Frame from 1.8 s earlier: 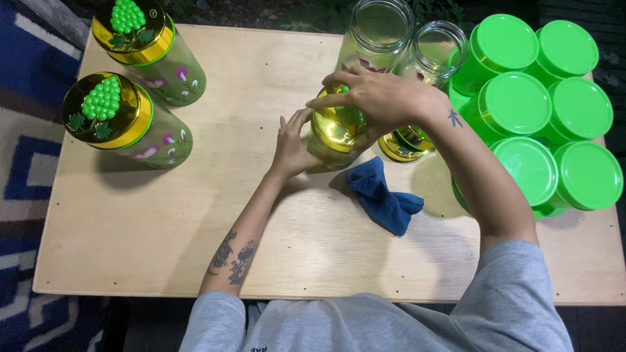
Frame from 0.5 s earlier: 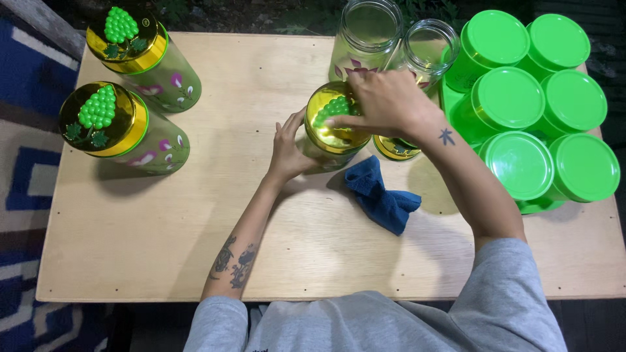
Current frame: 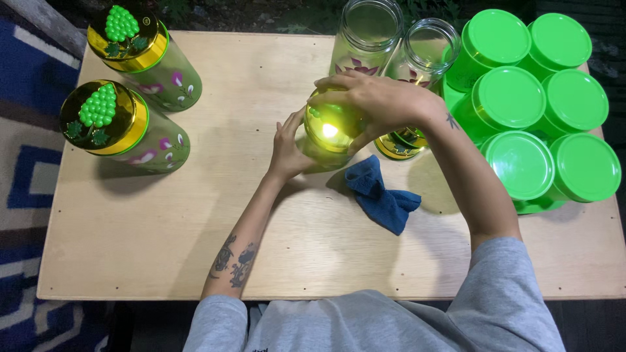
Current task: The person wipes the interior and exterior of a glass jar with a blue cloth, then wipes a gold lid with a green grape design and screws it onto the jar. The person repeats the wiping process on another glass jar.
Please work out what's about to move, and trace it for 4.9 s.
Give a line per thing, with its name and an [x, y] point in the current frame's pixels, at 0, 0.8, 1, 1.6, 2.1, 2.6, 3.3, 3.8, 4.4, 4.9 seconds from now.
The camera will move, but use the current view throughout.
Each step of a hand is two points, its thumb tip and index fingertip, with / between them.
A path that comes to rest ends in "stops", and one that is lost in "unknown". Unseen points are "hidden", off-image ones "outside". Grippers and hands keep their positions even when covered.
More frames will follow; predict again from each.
tall painted glass jar: [329, 149] [331, 147] [321, 142] [230, 85] [221, 79] [223, 73] stops
gold lid with green grapes: [337, 117] [340, 115] [327, 109] [211, 36] [198, 31] stops
open glass jar with purple flowers: [365, 41] [365, 41] [365, 41] [365, 41] [365, 41] [365, 41] [365, 38] [343, 83] [340, 109] [338, 109]
left hand: [333, 159]/[311, 104] [345, 165]/[303, 111] [331, 157]/[292, 108] [236, 95]/[179, 48] [221, 85]/[175, 50] [279, 110]/[224, 90] [374, 65]/[336, 7] [354, 110]/[313, 62] [343, 146]/[294, 108] [347, 181]/[344, 176]
right hand: [355, 154]/[310, 99] [344, 172]/[357, 102] [331, 161]/[349, 90] [230, 95]/[236, 19] [218, 87]/[218, 12] [246, 90]/[256, 24] [360, 58]/[402, 12] [344, 110]/[378, 56] [367, 149]/[376, 136] [384, 203]/[391, 189]

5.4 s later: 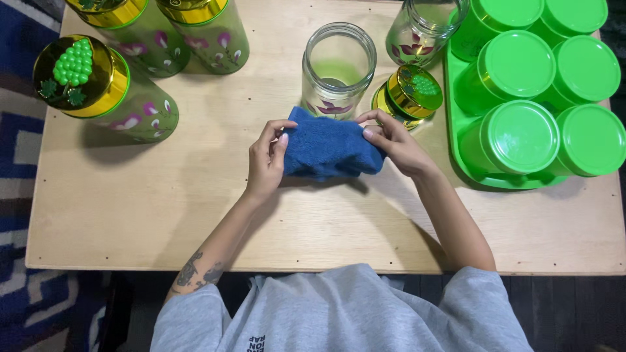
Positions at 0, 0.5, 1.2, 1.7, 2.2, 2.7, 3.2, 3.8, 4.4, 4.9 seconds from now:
blue cloth: [330, 147] [333, 154] [330, 149] [285, 110] [301, 86] [303, 86] [315, 109] [303, 58] [309, 47] [317, 89]
left hand: [286, 138]/[294, 130] [296, 161]/[301, 149] [335, 161]/[320, 151] [282, 116]/[278, 107] [296, 104]/[294, 69] [308, 99]/[288, 63] [328, 126]/[302, 93] [290, 63]/[298, 43] [286, 51]/[306, 29] [334, 131]/[330, 86]
right hand: [365, 133]/[358, 124] [367, 146]/[362, 122] [343, 135]/[347, 136] [354, 128]/[333, 133] [387, 59]/[364, 41] [343, 106]/[359, 41] [333, 108]/[358, 41] stops

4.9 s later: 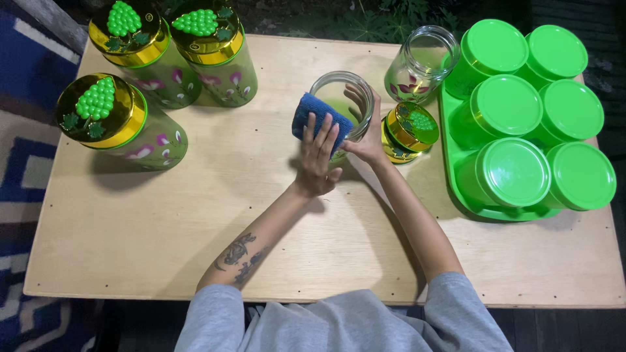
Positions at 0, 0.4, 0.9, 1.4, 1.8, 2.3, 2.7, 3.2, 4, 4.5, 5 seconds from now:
blue cloth: [321, 120] [328, 109] [330, 71] [316, 121] [330, 136] [357, 138] [367, 135] [376, 96] [321, 85] [316, 95] [375, 106]
left hand: [339, 166]/[335, 125] [332, 123]/[339, 95] [312, 67]/[329, 73] [319, 148]/[305, 116] [335, 140]/[318, 95] [364, 141]/[306, 89] [337, 139]/[312, 85] [350, 145]/[313, 87] [344, 147]/[286, 80] stops
right hand: [336, 142]/[361, 84] [334, 143]/[360, 84] [333, 143]/[361, 84] [335, 142]/[363, 83] [366, 135]/[365, 79] [376, 151]/[391, 123] [370, 144]/[383, 115] [383, 93]/[367, 89] [340, 90]/[317, 79] [335, 98]/[310, 91] [379, 109]/[377, 89]

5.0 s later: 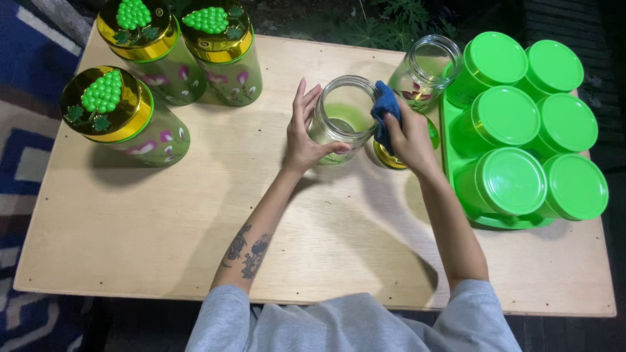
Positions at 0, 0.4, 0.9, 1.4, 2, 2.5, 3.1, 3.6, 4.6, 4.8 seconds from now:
open glass jar with purple flowers: [343, 119] [347, 118] [344, 120] [345, 121] [345, 117] [344, 115] [339, 112] [355, 140] [346, 150] [344, 150]
blue cloth: [384, 111] [379, 98] [374, 140] [370, 137] [370, 131] [358, 144] [372, 123] [369, 140] [384, 143] [371, 148]
left hand: [351, 150]/[303, 80] [352, 151]/[312, 80] [352, 151]/[311, 81] [354, 149]/[323, 85] [363, 143]/[315, 88] [349, 127]/[341, 125] [360, 125]/[347, 121] [319, 134]/[332, 141] [307, 147]/[321, 151] [303, 149]/[317, 154]
right hand: [388, 114]/[387, 95] [388, 99]/[379, 87] [379, 137]/[380, 119] [383, 125]/[374, 115] [380, 123]/[373, 111] [354, 156]/[374, 128] [366, 135]/[379, 102] [342, 157]/[347, 128] [365, 155]/[367, 126] [350, 165]/[352, 134]

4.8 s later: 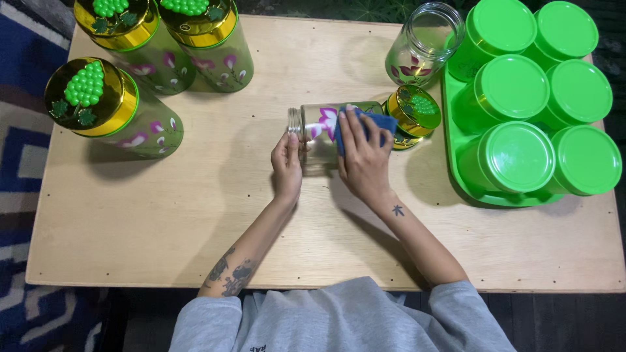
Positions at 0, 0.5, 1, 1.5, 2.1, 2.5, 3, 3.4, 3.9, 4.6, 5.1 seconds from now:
blue cloth: [364, 130] [379, 123] [349, 126] [342, 132] [364, 127] [329, 137] [350, 129] [358, 128] [335, 135] [328, 127] [361, 123]
left hand: [294, 135]/[309, 140] [301, 136]/[288, 108] [298, 133]/[298, 107] [301, 139]/[298, 112] [298, 125]/[296, 115] [308, 138]/[304, 113] [326, 156]/[327, 112] [318, 146]/[314, 93] [316, 149]/[306, 102] [312, 158]/[303, 110] [309, 140]/[294, 102]
right hand: [343, 149]/[344, 116] [355, 142]/[355, 112] [340, 146]/[329, 117] [334, 142]/[320, 118] [350, 152]/[342, 117] [326, 152]/[313, 127] [364, 146]/[347, 111] [360, 141]/[353, 111] [332, 159]/[321, 124] [335, 139]/[323, 112] [363, 133]/[358, 110]

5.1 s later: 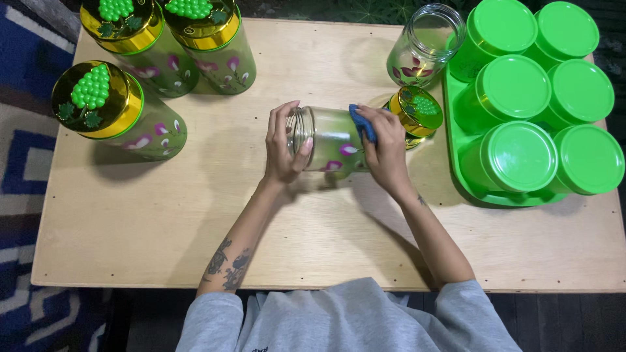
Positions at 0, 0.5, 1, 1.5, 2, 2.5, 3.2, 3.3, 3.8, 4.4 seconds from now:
open glass jar with purple flowers: [335, 139] [329, 133] [329, 132] [338, 129] [313, 121] [294, 119] [313, 115] [322, 116] [339, 126] [333, 124]
blue cloth: [363, 124] [365, 124] [362, 129] [373, 119] [352, 122] [324, 118] [336, 105] [348, 109] [365, 119] [345, 158]
left hand: [311, 141]/[296, 104] [305, 121]/[285, 102] [308, 122]/[287, 96] [348, 147]/[366, 85] [305, 123]/[257, 84] [297, 103]/[263, 65] [311, 87]/[295, 65] [320, 88]/[305, 63] [320, 94]/[332, 78] [336, 111]/[322, 75]
right hand: [365, 134]/[360, 112] [360, 142]/[355, 112] [354, 147]/[344, 121] [372, 116]/[367, 99] [347, 129]/[353, 105] [325, 134]/[317, 107] [335, 131]/[320, 106] [349, 133]/[335, 104] [367, 139]/[355, 110] [337, 180]/[332, 162]

